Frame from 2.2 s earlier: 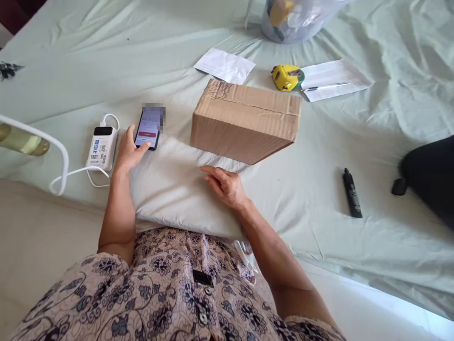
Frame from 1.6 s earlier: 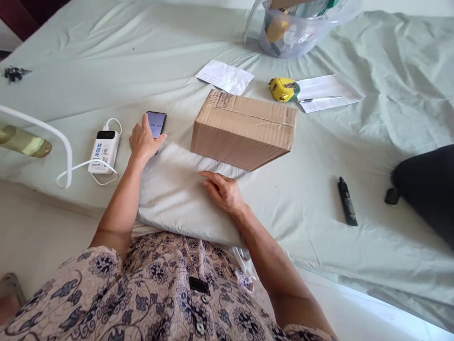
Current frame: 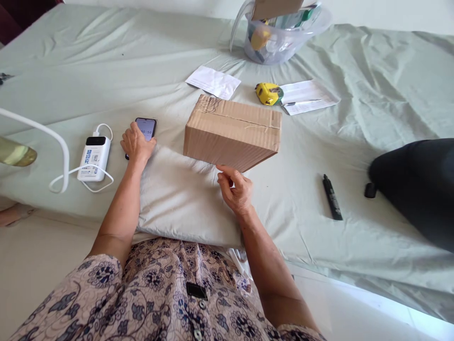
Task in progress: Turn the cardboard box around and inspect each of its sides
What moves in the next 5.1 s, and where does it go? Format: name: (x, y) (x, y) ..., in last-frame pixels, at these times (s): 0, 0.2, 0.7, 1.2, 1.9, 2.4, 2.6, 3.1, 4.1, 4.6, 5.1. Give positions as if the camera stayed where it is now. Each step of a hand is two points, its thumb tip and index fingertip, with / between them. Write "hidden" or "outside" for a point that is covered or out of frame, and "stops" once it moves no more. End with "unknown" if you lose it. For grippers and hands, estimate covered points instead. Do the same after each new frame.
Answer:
left hand: (154, 140)/(139, 125) (154, 142)/(137, 126) (184, 133)/(168, 110) (209, 155)/(189, 129) (216, 159)/(185, 136) (192, 145)/(179, 128) (200, 154)/(188, 132) (204, 158)/(189, 134) (210, 156)/(185, 134) (208, 158)/(190, 134) (201, 153)/(188, 129)
right hand: (221, 175)/(215, 169) (240, 172)/(237, 165) (277, 160)/(284, 147) (238, 166)/(256, 152) (233, 164)/(266, 152) (253, 161)/(254, 153) (272, 159)/(266, 151) (277, 164)/(265, 163) (248, 164)/(264, 155) (279, 163)/(264, 157) (264, 162)/(262, 156)

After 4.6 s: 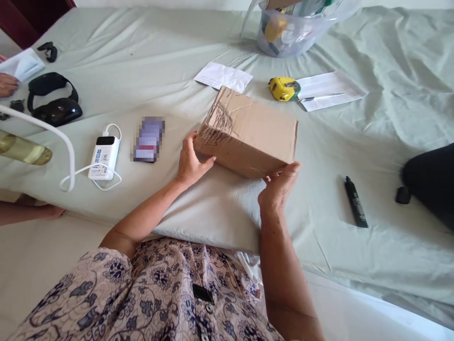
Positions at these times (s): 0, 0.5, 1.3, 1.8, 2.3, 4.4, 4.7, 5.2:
taped cardboard box with scribble: (247, 134) (248, 129) (256, 132) (251, 134) (249, 133) (248, 135) (242, 138) (240, 136)
right hand: (294, 164)/(277, 158) (278, 163)/(275, 156) (315, 168)/(293, 148) unknown

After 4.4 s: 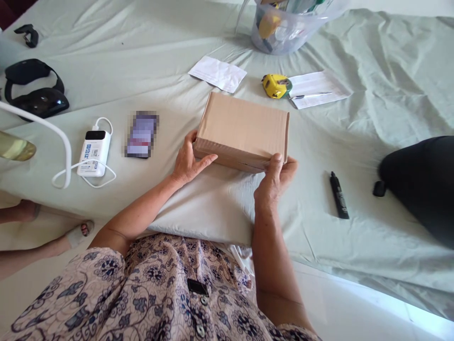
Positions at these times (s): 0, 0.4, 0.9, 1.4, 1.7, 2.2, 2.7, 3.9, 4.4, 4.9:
taped cardboard box with scribble: (242, 131) (236, 133) (234, 131) (234, 127) (241, 128) (250, 124) (247, 131) (246, 128) (234, 127) (231, 126)
left hand: (214, 158)/(199, 130) (212, 153)/(192, 130) (213, 156)/(189, 135) (205, 150)/(185, 130) (205, 152)/(188, 127) (202, 148)/(193, 137) (205, 152)/(194, 129) (206, 153)/(198, 132) (199, 148)/(189, 123) (196, 143)/(186, 123)
right hand: (278, 156)/(277, 156) (257, 159)/(277, 152) (241, 159)/(276, 152) (265, 160)/(271, 157) (282, 158)/(282, 152) unknown

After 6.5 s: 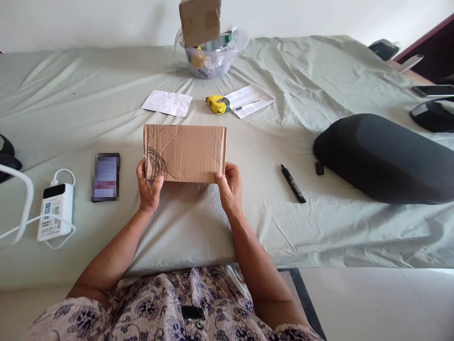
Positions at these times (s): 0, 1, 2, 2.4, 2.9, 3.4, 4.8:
taped cardboard box with scribble: (184, 153) (197, 156) (197, 150) (204, 142) stops
black marker: (293, 184) (293, 184) (293, 184) (293, 184) (293, 184) (293, 184) (266, 179)
left hand: (159, 177)/(145, 159) (167, 178)/(156, 164) (167, 177)/(159, 159) (168, 177)/(166, 170) (171, 178)/(166, 174) (171, 178)/(170, 177) (171, 176)/(171, 173)
right hand: (216, 172)/(218, 168) (240, 166)/(232, 159) (240, 163)/(244, 149) (279, 186)/(284, 174) (246, 183)/(267, 164) (171, 168)/(165, 147) (260, 183)/(261, 171)

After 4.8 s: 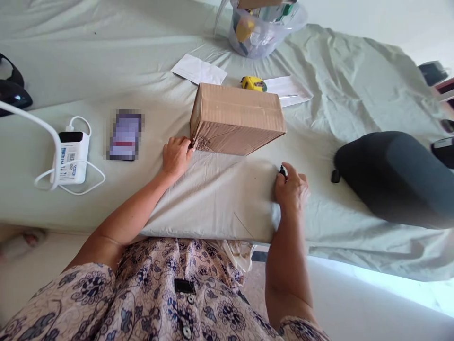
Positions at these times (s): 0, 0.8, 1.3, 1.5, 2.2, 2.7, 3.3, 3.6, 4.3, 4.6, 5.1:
smartphone: (125, 135) (125, 135) (125, 135) (125, 135) (125, 135) (125, 135) (125, 135) (126, 135) (148, 134) (149, 133) (158, 113)
black marker: (284, 173) (218, 168) (220, 163) (227, 166) (316, 146) (280, 156) hidden hidden hidden hidden (300, 157)
left hand: (191, 150)/(191, 147) (186, 149)/(189, 145) (187, 150)/(190, 146) (185, 150)/(189, 144) (181, 147)/(186, 140) (191, 149)/(189, 141) (165, 132)/(165, 122) (120, 129)/(111, 130) (138, 132)/(138, 129) (138, 133)/(138, 126) (144, 118)/(139, 109)
right hand: (278, 175)/(281, 165) (202, 159)/(196, 148) (204, 157)/(202, 145) (211, 157)/(211, 155) (296, 147)/(303, 134) (273, 157)/(270, 147) (283, 142)/(282, 128) (293, 141)/(290, 129) (275, 140)/(276, 130) (245, 145)/(296, 123) (238, 138)/(270, 122)

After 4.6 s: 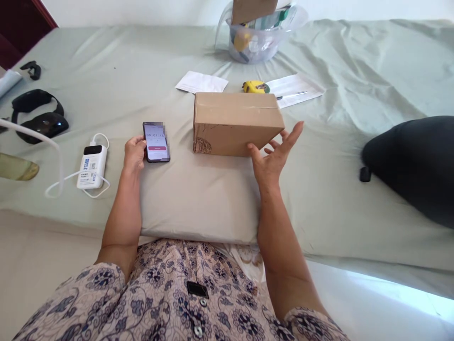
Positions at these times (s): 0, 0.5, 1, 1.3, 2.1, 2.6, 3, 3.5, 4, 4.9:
taped cardboard box with scribble: (236, 123) (229, 118) (232, 117) (232, 117) (232, 117) (232, 117) (228, 117) (227, 122) (233, 128) (236, 124)
smartphone: (156, 142) (159, 124) (198, 144) (197, 145) (153, 138) (141, 146) stops
left hand: (147, 143)/(147, 137) (148, 129)/(146, 123) (183, 143)/(182, 138) (182, 148)/(183, 140) (142, 135)/(141, 133) (134, 139)/(129, 136) (192, 138)/(182, 126) (200, 136)/(191, 134) (195, 134)/(191, 140) (219, 146)/(191, 126)
right hand: (246, 146)/(297, 121) (239, 140)/(270, 122) (205, 178)/(204, 157) (195, 182)/(200, 174) (199, 178)/(195, 162) (265, 142)/(253, 144) (248, 150)/(260, 135) (253, 143)/(252, 146) (276, 141)/(263, 147) unknown

